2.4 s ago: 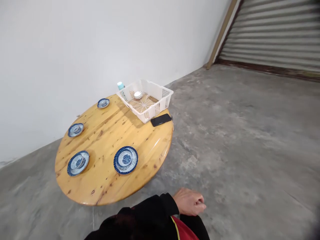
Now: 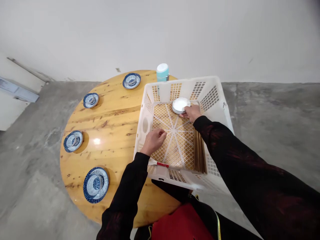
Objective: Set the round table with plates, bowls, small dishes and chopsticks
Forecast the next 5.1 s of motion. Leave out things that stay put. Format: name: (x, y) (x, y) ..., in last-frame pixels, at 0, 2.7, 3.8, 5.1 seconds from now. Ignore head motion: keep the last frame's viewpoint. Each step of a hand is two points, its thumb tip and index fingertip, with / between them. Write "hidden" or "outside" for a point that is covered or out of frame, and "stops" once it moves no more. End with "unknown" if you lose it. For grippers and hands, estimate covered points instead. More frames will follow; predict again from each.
left hand: (164, 133)/(165, 137) (77, 155)/(81, 155) outside (60, 186)/(67, 181)

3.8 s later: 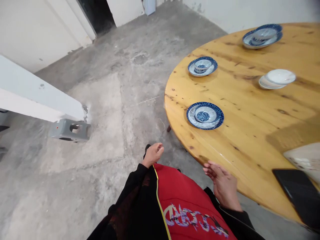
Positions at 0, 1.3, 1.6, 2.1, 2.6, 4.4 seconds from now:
small white dish: (280, 77) (280, 77) (280, 77) (280, 77) (287, 75) (234, 133)
left hand: (163, 147)/(164, 145) (176, 81)/(177, 84) (214, 61)/(212, 66) (277, 51)/(272, 57) (282, 63)/(289, 66) (237, 127)/(229, 126)
right hand: (208, 164)/(208, 162) (186, 80)/(182, 86) (214, 77)/(209, 84) (281, 78)/(278, 79) (285, 81)/(283, 82) (223, 143)/(223, 143)

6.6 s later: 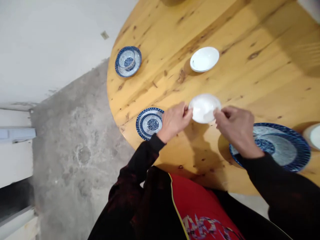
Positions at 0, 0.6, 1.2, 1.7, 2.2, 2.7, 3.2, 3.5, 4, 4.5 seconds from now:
small white dish: (205, 108) (176, 149) (175, 147) stops
small white dish: (205, 59) (205, 59) (205, 59) (205, 59) (205, 59) (205, 59) (202, 58) (202, 61) (150, 130) (130, 155)
left hand: (189, 109)/(186, 113) (167, 150)/(167, 152) (165, 149)/(166, 147) (161, 149)/(162, 150) (165, 84)/(163, 87) (182, 61)/(178, 71) (193, 59)/(192, 60) unknown
right hand: (215, 111)/(216, 120) (186, 151)/(186, 155) (182, 152)/(184, 156) (186, 148)/(189, 156) (204, 101)/(202, 108) (214, 69)/(212, 75) (210, 67)/(208, 72) (208, 72)/(206, 76) (161, 133)/(169, 144) (137, 155)/(142, 162)

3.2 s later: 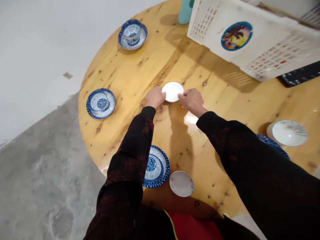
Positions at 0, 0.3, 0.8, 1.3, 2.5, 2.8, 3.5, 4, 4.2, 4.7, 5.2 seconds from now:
small white dish: (173, 91) (174, 95) (158, 194) (138, 232) (102, 134) (103, 132) (101, 125) (101, 125) (101, 125) (106, 127) (108, 128)
right hand: (181, 97)/(180, 101) (182, 102)/(181, 105) (172, 189)/(185, 200) (148, 222)/(156, 228) (106, 139)/(109, 144) (106, 137)/(108, 142) (104, 133)/(107, 139) (121, 131)/(120, 137) (128, 130)/(125, 136) (108, 128)/(112, 134) (110, 127)/(113, 133)

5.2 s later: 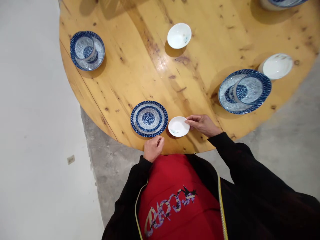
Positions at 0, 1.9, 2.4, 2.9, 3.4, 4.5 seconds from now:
small white dish: (179, 35) (164, 57) (110, 86) (103, 87) stops
left hand: (162, 139)/(163, 144) (155, 59)/(158, 61) (103, 89)/(106, 91) (96, 89)/(98, 92) (91, 93)/(94, 96) (86, 101)/(88, 102)
right hand: (183, 122)/(186, 124) (171, 61)/(170, 60) (118, 86)/(117, 86) (111, 89)/(108, 90) (108, 90)/(107, 92) (105, 135)/(115, 139)

